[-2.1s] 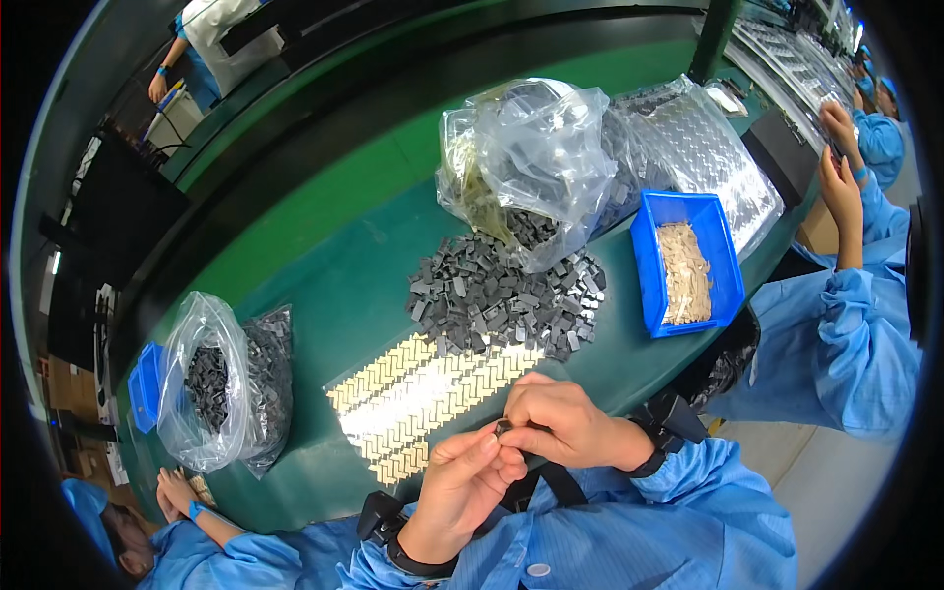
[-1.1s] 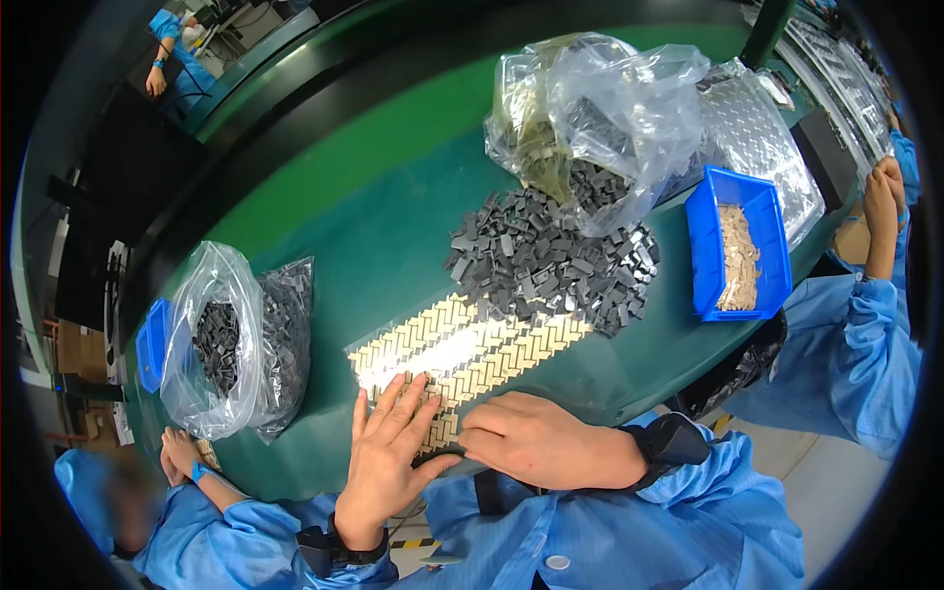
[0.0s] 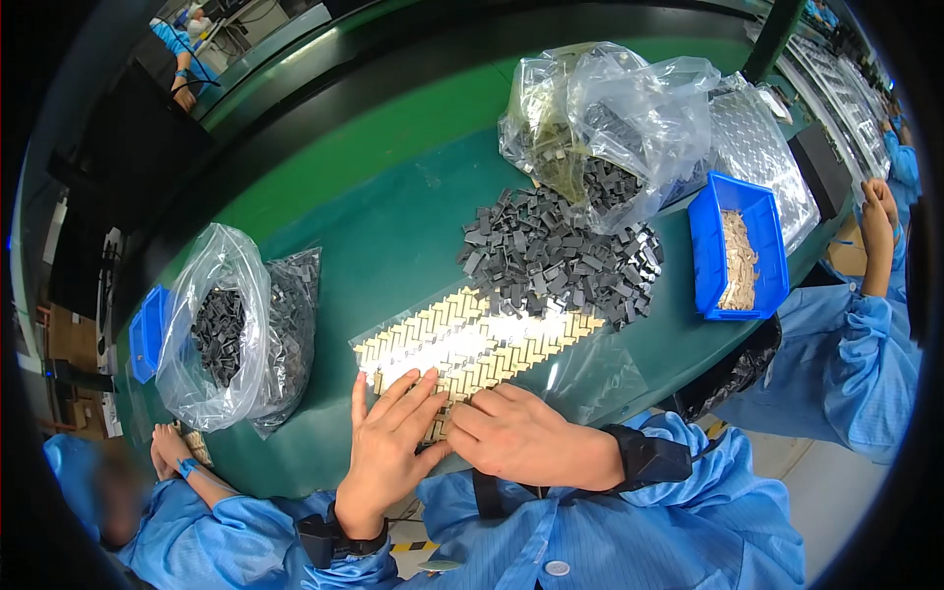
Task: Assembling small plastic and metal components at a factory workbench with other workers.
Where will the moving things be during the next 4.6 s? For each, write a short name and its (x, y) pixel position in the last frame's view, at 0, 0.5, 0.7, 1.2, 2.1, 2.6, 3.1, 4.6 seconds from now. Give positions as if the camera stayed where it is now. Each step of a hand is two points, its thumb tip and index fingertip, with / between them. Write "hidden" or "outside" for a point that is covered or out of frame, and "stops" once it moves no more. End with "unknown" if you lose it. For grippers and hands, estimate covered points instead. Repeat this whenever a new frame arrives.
small tan adhesive strip: hidden (502, 440) (516, 466) (530, 431) (540, 424) (534, 429) (538, 423) (595, 433)
left hand: (446, 446)/(443, 399) (488, 466)/(473, 406) (493, 464)/(532, 457) (529, 445)/(536, 431) (527, 433)/(529, 414) (518, 424)/(515, 404) (532, 427)/(532, 407) (570, 447)/(587, 429)
right hand: (479, 444)/(471, 429) (524, 432)/(514, 415) (531, 461)/(528, 451) (548, 441)/(550, 419) (557, 422)/(544, 416) (550, 427)/(535, 423) (550, 423)/(533, 413) (605, 429)/(607, 422)

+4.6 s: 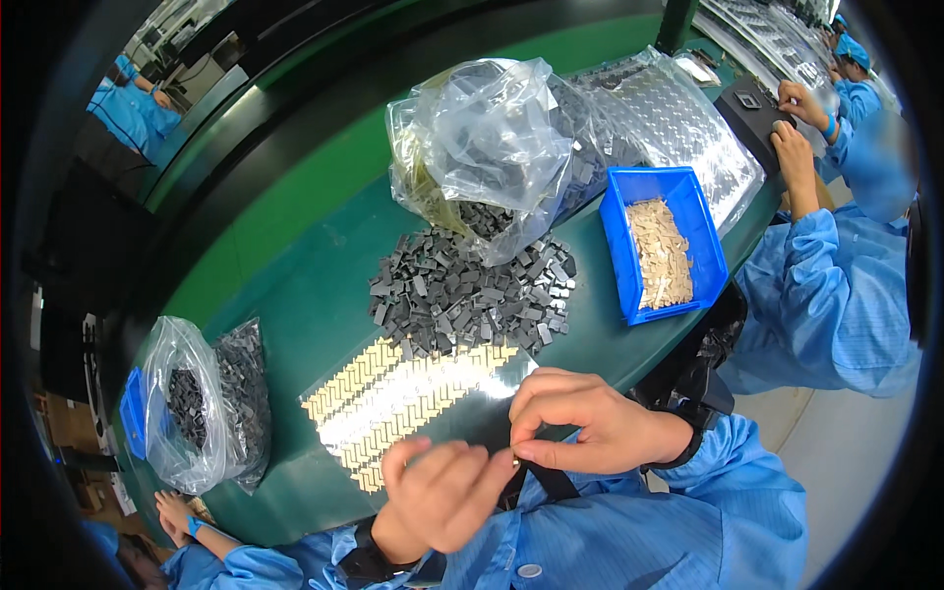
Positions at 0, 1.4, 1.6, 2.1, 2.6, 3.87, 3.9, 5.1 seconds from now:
small tan adhesive strip: (515, 462) (518, 388) (520, 383) (492, 442) hidden hidden hidden hidden
small black plastic piece: hidden (436, 341) (431, 357) (486, 441) (475, 429) stops
left hand: (500, 474)/(505, 460) (440, 362)/(445, 347) (426, 375)/(425, 352) (477, 455)/(468, 418) (464, 448)/(468, 408) (480, 451)/(464, 418) (480, 451)/(464, 418) (470, 446)/(459, 421)
right hand: (524, 457)/(527, 450) (537, 393)/(537, 386) (538, 390)/(538, 383) (501, 452)/(504, 431) (510, 450)/(514, 423) (486, 432)/(493, 428) stops

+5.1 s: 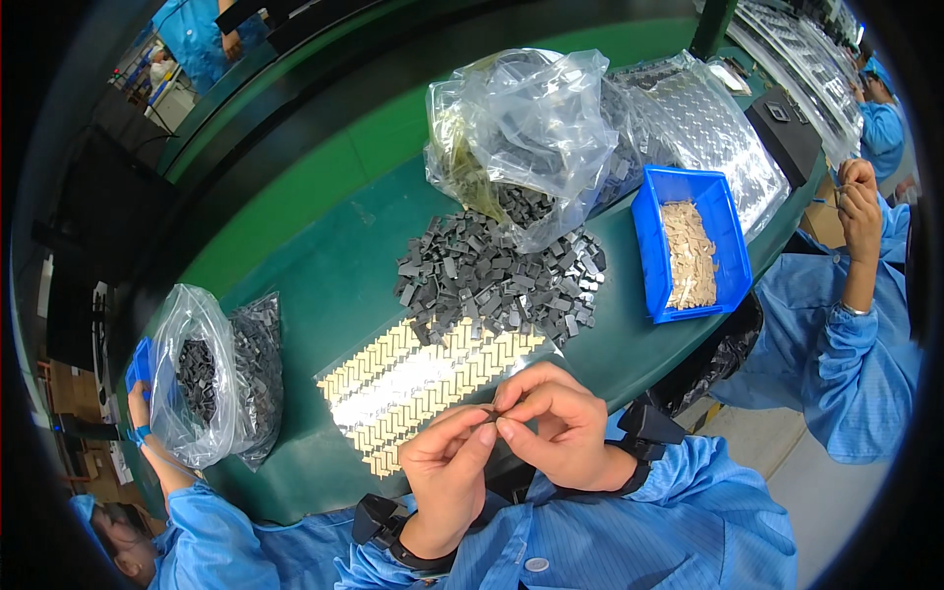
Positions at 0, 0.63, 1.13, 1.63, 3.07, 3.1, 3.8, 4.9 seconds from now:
small black plastic piece: (493, 417) (496, 430) (507, 442) (502, 451) (162, 434) (162, 434) hidden hidden
left hand: (488, 435)/(478, 409) (492, 444)/(485, 416) (504, 452)/(508, 427) (503, 458)/(505, 426) (175, 446)/(149, 423) (171, 435)/(147, 412) (418, 459)/(404, 424) (457, 468)/(463, 440)
right hand: (500, 427)/(509, 420) (508, 430)/(513, 404) (514, 446)/(519, 439) (502, 447)/(515, 449) (460, 458)/(486, 447) (456, 459)/(480, 448) (436, 450)/(430, 440) (477, 467)/(472, 453)

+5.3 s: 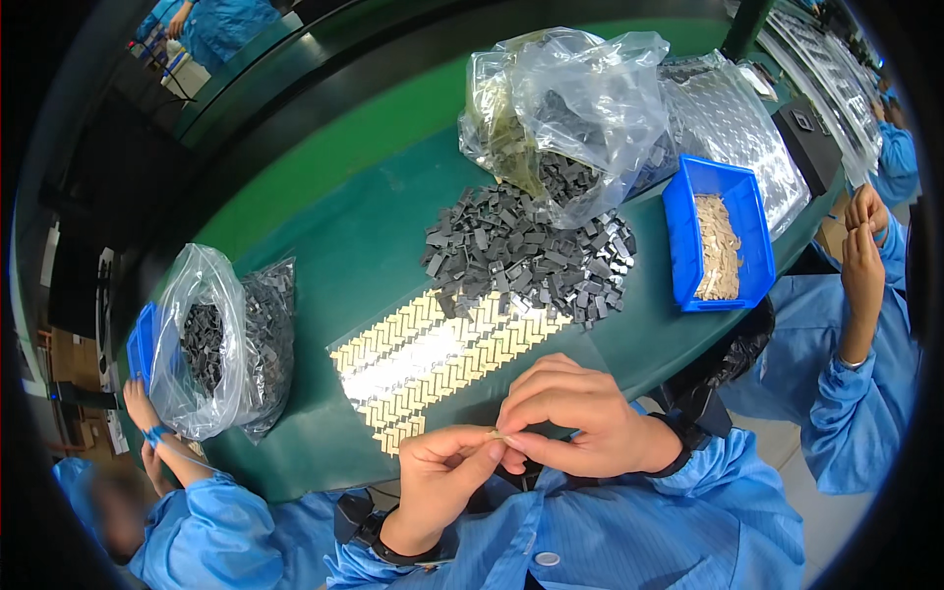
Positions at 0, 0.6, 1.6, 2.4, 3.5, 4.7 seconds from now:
small tan adhesive strip: (499, 435) (498, 435) (499, 433) (562, 379) (538, 434) (568, 343)
yellow paper sheet: hidden hidden hidden hidden (279, 212) (295, 126)
left hand: (497, 448)/(511, 436) (500, 439)/(501, 427) (491, 437)/(490, 414) (472, 429)/(476, 412) (521, 449)/(539, 451) (239, 179)/(248, 172)
right hand: (516, 441)/(513, 429) (516, 441)/(518, 425) (515, 430)/(509, 421) (581, 378)/(574, 368) (551, 436)/(550, 429) (573, 353)/(584, 349)

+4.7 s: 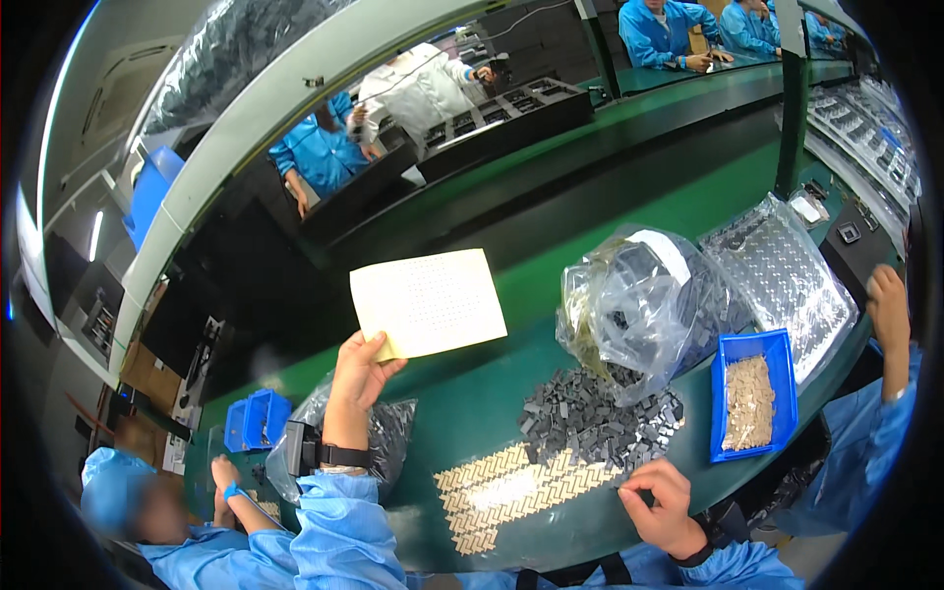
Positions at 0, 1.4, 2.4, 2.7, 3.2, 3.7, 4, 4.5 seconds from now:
small tan adhesive strip: (617, 485) (621, 498) (628, 491) (631, 488) (592, 513) (546, 537) (566, 541) hidden
yellow paper sheet: (429, 304) (378, 226) (386, 202) hidden hidden hidden hidden hidden
small black plastic piece: hidden hidden hidden hidden (553, 525) (554, 551) (566, 545) (573, 537)
left hand: (379, 331)/(386, 327) (361, 252)/(374, 253) (509, 424)/(521, 413) (533, 481)/(534, 457) (545, 540)/(557, 508) (535, 557)/(564, 540) (555, 555)/(570, 535) (560, 551)/(564, 530)
right hand: (620, 493)/(628, 490) (629, 500)/(636, 495) (644, 488)/(652, 481) (635, 491)/(642, 485) (625, 513)/(635, 502) (560, 559)/(555, 532) (569, 551)/(574, 529) (583, 542)/(585, 534)

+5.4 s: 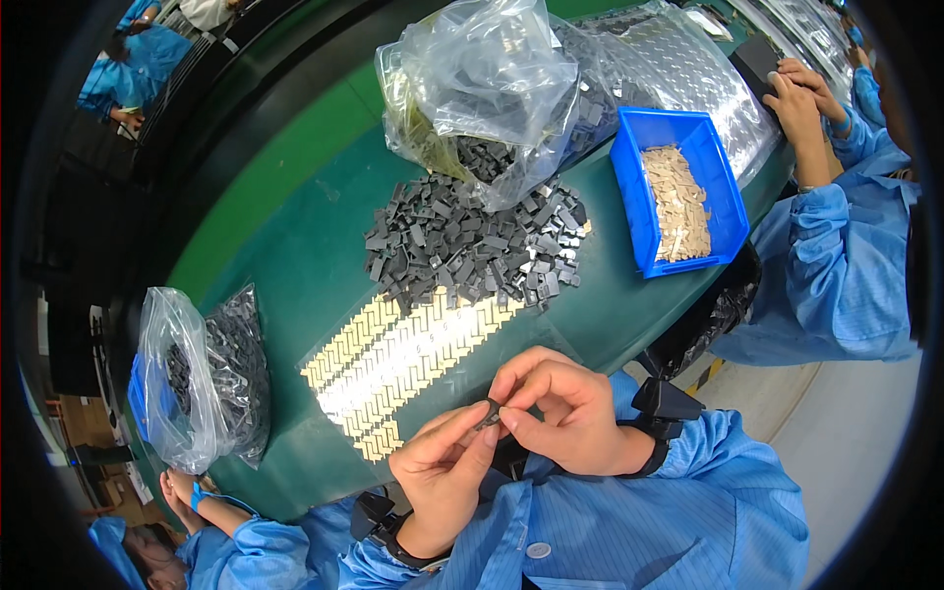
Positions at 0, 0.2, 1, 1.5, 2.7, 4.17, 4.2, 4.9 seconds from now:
small black plastic piece: (491, 414) (492, 415) (491, 434) (497, 435) (167, 464) hidden hidden hidden
left hand: (491, 434)/(479, 403) (489, 434)/(480, 405) (487, 452)/(479, 417) (505, 445)/(496, 403) (170, 482)/(148, 459) (404, 453)/(383, 416) (405, 453)/(383, 416) (448, 479)/(474, 473)
right hand: (504, 421)/(511, 414) (502, 421)/(510, 412) (508, 437)/(508, 416) (505, 445)/(518, 434) (506, 406)/(535, 381) (420, 449)/(404, 433) (420, 448)/(403, 433) (489, 482)/(466, 470)

